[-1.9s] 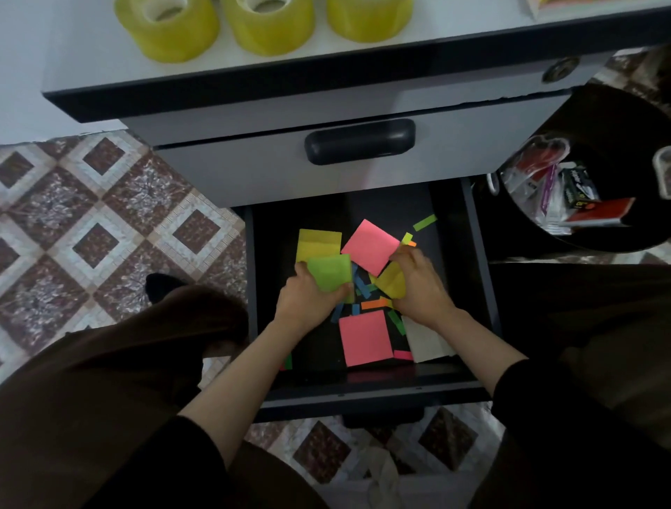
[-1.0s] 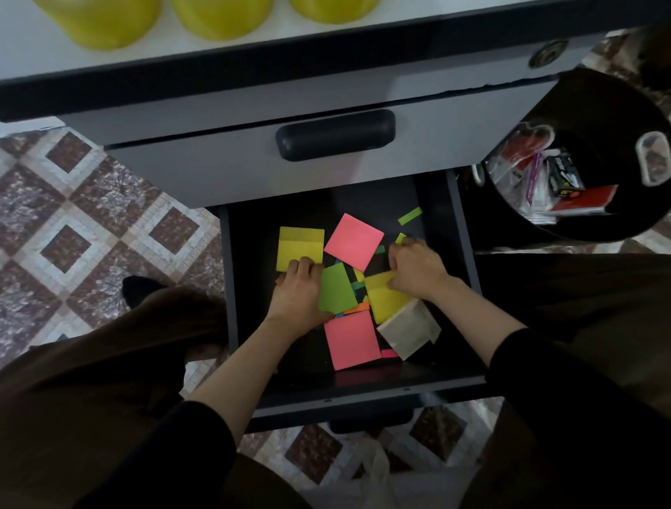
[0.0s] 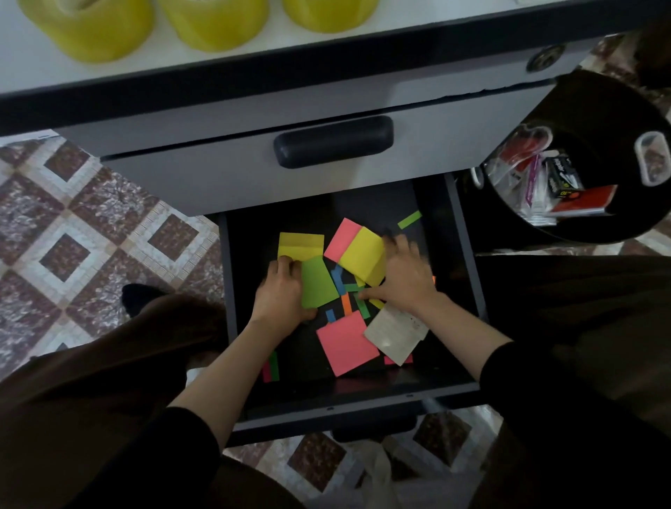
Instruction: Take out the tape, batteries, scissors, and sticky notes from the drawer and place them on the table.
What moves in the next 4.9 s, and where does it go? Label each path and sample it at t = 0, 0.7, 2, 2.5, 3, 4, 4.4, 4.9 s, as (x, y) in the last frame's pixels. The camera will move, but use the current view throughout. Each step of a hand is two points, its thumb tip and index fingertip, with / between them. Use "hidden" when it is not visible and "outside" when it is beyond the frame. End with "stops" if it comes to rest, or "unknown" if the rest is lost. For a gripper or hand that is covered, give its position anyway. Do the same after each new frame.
green sticky note pad: (318, 282) (322, 271) outside outside outside outside hidden hidden
thick yellow sticky note pad: (365, 255) (376, 246) hidden outside outside outside outside outside
left hand: (316, 307)/(298, 261) (334, 307)/(299, 255) outside outside outside outside outside outside
right hand: (356, 295)/(385, 234) (361, 282)/(401, 240) outside outside outside outside outside outside

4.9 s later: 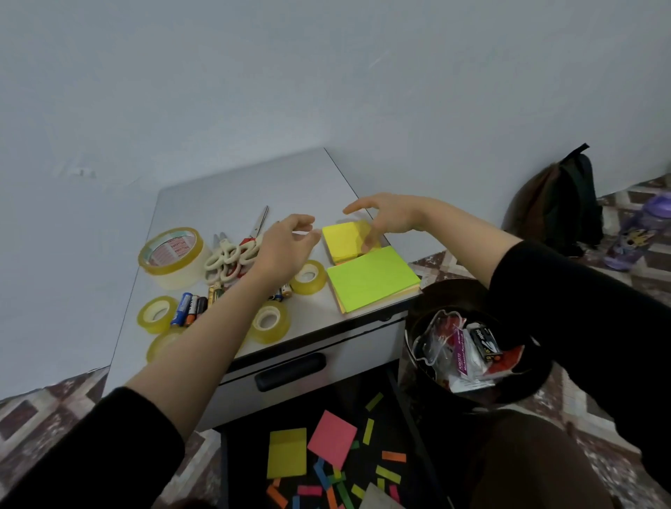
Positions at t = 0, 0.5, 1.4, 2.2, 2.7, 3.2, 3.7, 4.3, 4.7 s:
creased yellow sticky note pad: (287, 452) (287, 452) (287, 452) (293, 450) (291, 454) (292, 453) (286, 455) (273, 470) (286, 401)
thick pink sticky note pad: (331, 439) (331, 439) (331, 439) (342, 452) (331, 477) (331, 476) (336, 479) (341, 437) (369, 373)
left hand: (317, 225)/(313, 214) (309, 370)/(309, 375) (303, 481)/(274, 459) (308, 474)/(275, 442) (290, 482)/(274, 439) (299, 480)/(273, 437) (293, 489)/(267, 433) outside/(261, 456) (294, 454)/(262, 363)
right hand: (361, 250)/(343, 214) (360, 334)/(359, 339) (354, 452)/(341, 429) (334, 457)/(350, 421) (323, 461)/(336, 420) (342, 480)/(330, 441) (353, 467)/(349, 465) (349, 418)/(341, 401) (394, 345)/(376, 335)

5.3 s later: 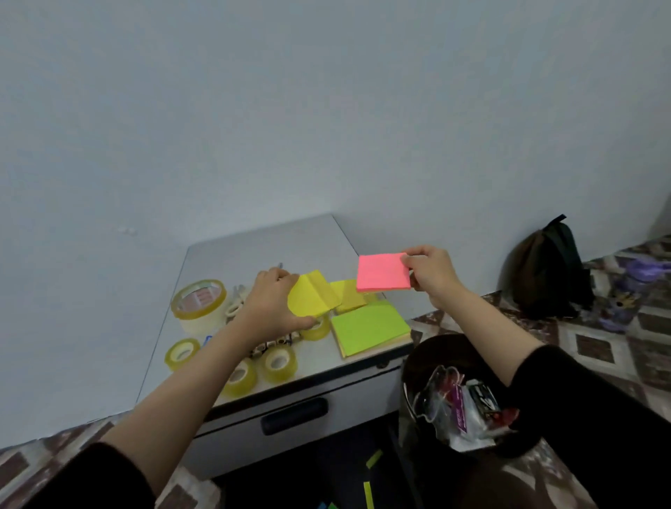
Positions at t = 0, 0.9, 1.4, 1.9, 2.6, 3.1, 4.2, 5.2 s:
creased yellow sticky note pad: (312, 295) (354, 292) (351, 299) hidden hidden hidden hidden hidden
thick pink sticky note pad: (383, 272) (400, 275) (366, 276) (351, 295) stops
left hand: (320, 318)/(299, 270) (351, 308)/(344, 272) (321, 283)/(315, 262) (317, 288)/(312, 269) (331, 287)/(329, 299) (322, 291)/(323, 283) outside outside
right hand: (404, 257)/(400, 255) (417, 269)/(411, 267) (379, 262)/(376, 259) (365, 274)/(363, 272) (381, 285)/(376, 288) (378, 276)/(377, 280) outside outside

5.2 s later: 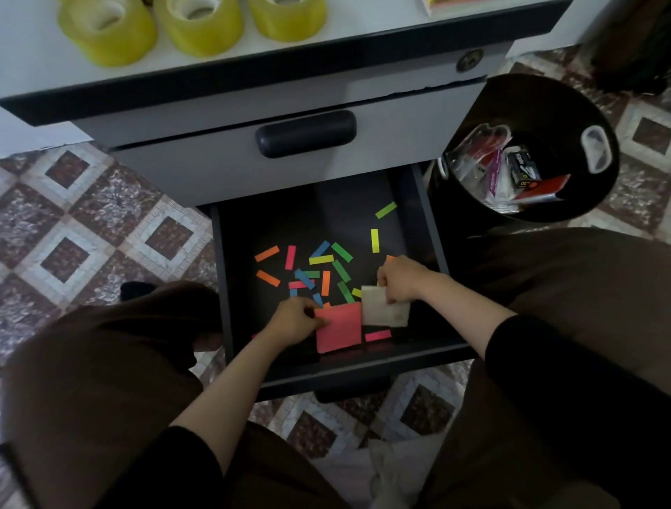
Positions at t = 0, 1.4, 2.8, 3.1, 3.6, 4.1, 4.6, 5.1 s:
pink sticky note pad: (339, 327) (320, 307) outside outside outside outside outside outside
white sticky note pad: (385, 306) (358, 266) outside outside outside outside outside outside
left hand: (328, 316)/(323, 314) (319, 335)/(301, 286) outside outside outside outside outside outside
right hand: (389, 298)/(387, 294) (361, 296)/(377, 251) outside outside outside outside outside outside

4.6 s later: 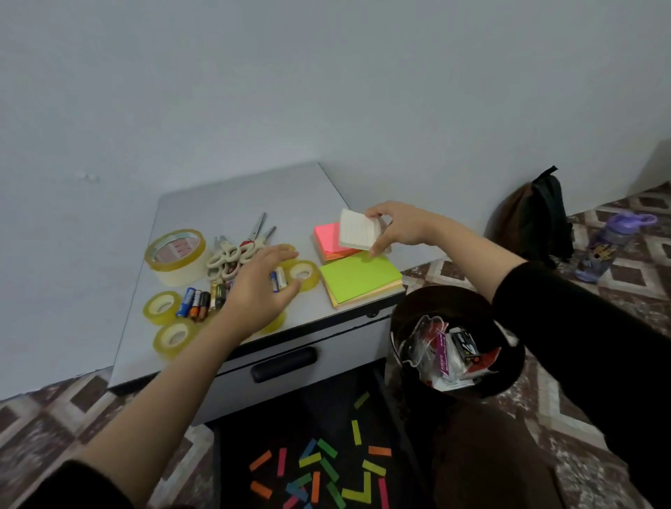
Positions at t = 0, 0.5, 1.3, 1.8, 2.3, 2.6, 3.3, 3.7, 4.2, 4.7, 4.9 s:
white sticky note pad: (360, 230) (336, 232) (341, 236) (341, 236) (341, 236) hidden hidden hidden hidden hidden hidden
left hand: (304, 282)/(296, 255) (264, 300)/(265, 274) (256, 317)/(257, 295) (255, 473)/(260, 457) (256, 483)/(261, 476) (258, 478)/(256, 481) outside outside outside outside outside
right hand: (370, 256)/(363, 222) (355, 247)/(339, 221) (334, 204)/(334, 207) (315, 405)/(318, 417) (318, 454)/(314, 462) (312, 465)/(311, 471) outside outside/(370, 505) outside/(372, 488) outside outside

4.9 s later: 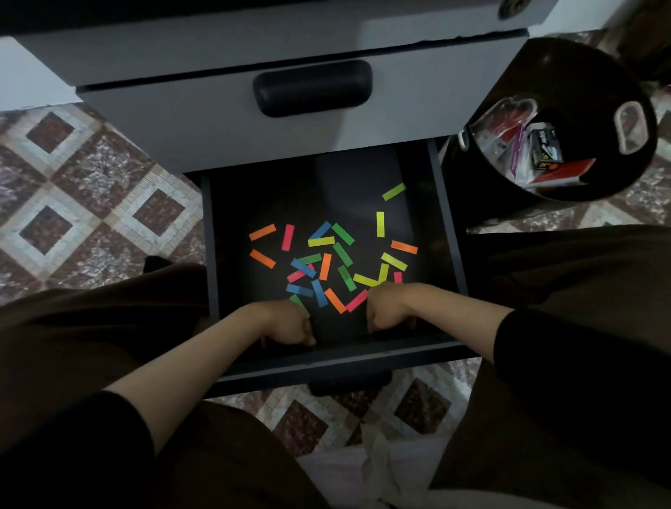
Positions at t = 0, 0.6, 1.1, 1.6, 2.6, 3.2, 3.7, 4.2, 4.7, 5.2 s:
pink sticky flag strip: (356, 301) (356, 300) (357, 296) (353, 300) (350, 267) (356, 250) (395, 272) (392, 272) (381, 273) (364, 236)
pink sticky flag strip: (289, 307) (293, 315) (302, 320) (303, 323) (305, 280) (286, 239) (298, 239) (294, 241) (297, 238) (282, 217)
left hand: (315, 338)/(310, 341) (296, 300)/(303, 294) (303, 298)/(302, 295) (301, 309)/(304, 304) (301, 275)/(300, 265) (276, 236)/(279, 231) (285, 238)/(282, 232) (287, 237)/(277, 228) (287, 245)/(280, 229) (279, 208)/(279, 208)
right hand: (374, 325)/(376, 326) (365, 293)/(363, 290) (364, 293)/(363, 284) (362, 298)/(358, 293) (359, 267)/(352, 266) (363, 253)/(357, 251) (400, 275)/(404, 285) (402, 269)/(405, 269) (388, 273)/(391, 270) (365, 237)/(373, 236)

